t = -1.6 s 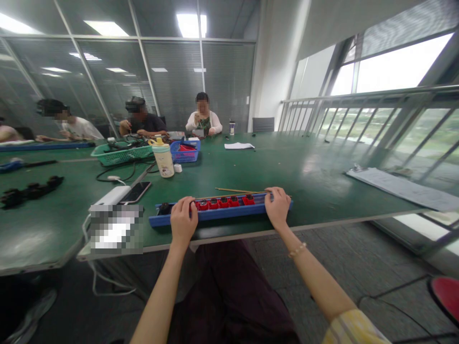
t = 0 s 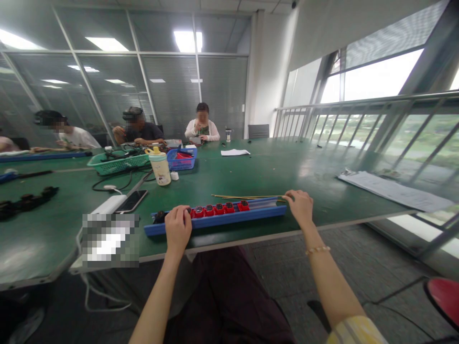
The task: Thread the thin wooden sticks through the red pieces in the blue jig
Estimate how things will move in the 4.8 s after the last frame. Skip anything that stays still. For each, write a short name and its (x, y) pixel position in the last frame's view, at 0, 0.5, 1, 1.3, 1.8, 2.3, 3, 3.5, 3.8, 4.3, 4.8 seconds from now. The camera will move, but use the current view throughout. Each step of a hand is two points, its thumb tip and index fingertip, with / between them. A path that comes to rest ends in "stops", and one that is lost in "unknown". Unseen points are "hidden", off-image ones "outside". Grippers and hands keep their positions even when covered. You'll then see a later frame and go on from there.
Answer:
thin wooden stick: (251, 198) (250, 199) (251, 199) (251, 200) (255, 199) (255, 199) (260, 197) (261, 196) (261, 197) (265, 193) (255, 178)
thin wooden stick: (250, 197) (250, 197) (250, 197) (251, 198) (255, 198) (256, 198) (260, 196) (261, 196) (261, 196) (265, 193) (255, 176)
left hand: (187, 212)/(190, 209) (187, 212)/(190, 209) (187, 212)/(190, 209) (187, 212)/(190, 209) (187, 212)/(190, 209) (187, 212)/(190, 209) (187, 212)/(190, 210) (187, 213)/(190, 210) (186, 213)/(190, 210) (186, 213)/(190, 210) (180, 217)/(182, 204)
right hand: (285, 194)/(286, 197) (286, 202)/(279, 201) (286, 204)/(277, 199) (284, 203)/(277, 202) (284, 202)/(285, 205) (283, 203)/(281, 205) (285, 205)/(282, 205) (287, 203)/(284, 201) (285, 202)/(282, 204) (290, 199)/(289, 201) (289, 190)/(286, 191)

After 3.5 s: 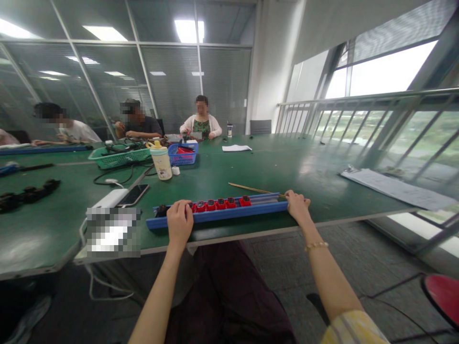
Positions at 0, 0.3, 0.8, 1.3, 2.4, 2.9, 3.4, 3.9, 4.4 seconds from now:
thin wooden stick: (263, 191) (263, 192) (267, 189) (258, 173) (230, 198) stops
thin wooden stick: (263, 191) (263, 191) (268, 188) (258, 171) (232, 196) stops
left hand: (189, 206)/(192, 204) (188, 206)/(192, 204) (188, 207)/(191, 204) (182, 211)/(184, 198) (185, 209)/(189, 204) (185, 209)/(188, 204) (188, 210)/(194, 204) stops
right hand: (289, 199)/(286, 197) (287, 197)/(284, 200) (293, 195)/(291, 197) (292, 186)/(289, 186) (261, 195)/(258, 197) (262, 195)/(259, 197) (260, 196)/(258, 198) (258, 197)/(256, 199) (255, 198)/(256, 199)

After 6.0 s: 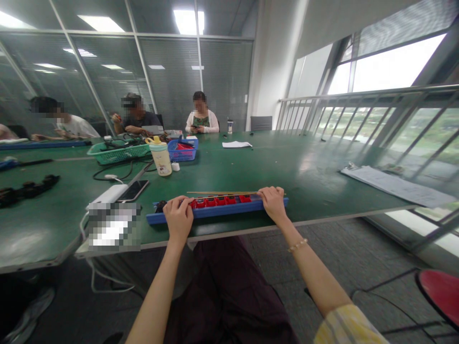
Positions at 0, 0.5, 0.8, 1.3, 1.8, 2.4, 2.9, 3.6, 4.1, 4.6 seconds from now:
right hand: (259, 192)/(258, 195) (258, 193)/(257, 194) (257, 193)/(256, 194) (258, 192)/(257, 195) (259, 192)/(257, 194) (256, 195)/(255, 194) (254, 196)/(253, 194) (253, 196)/(250, 194) stops

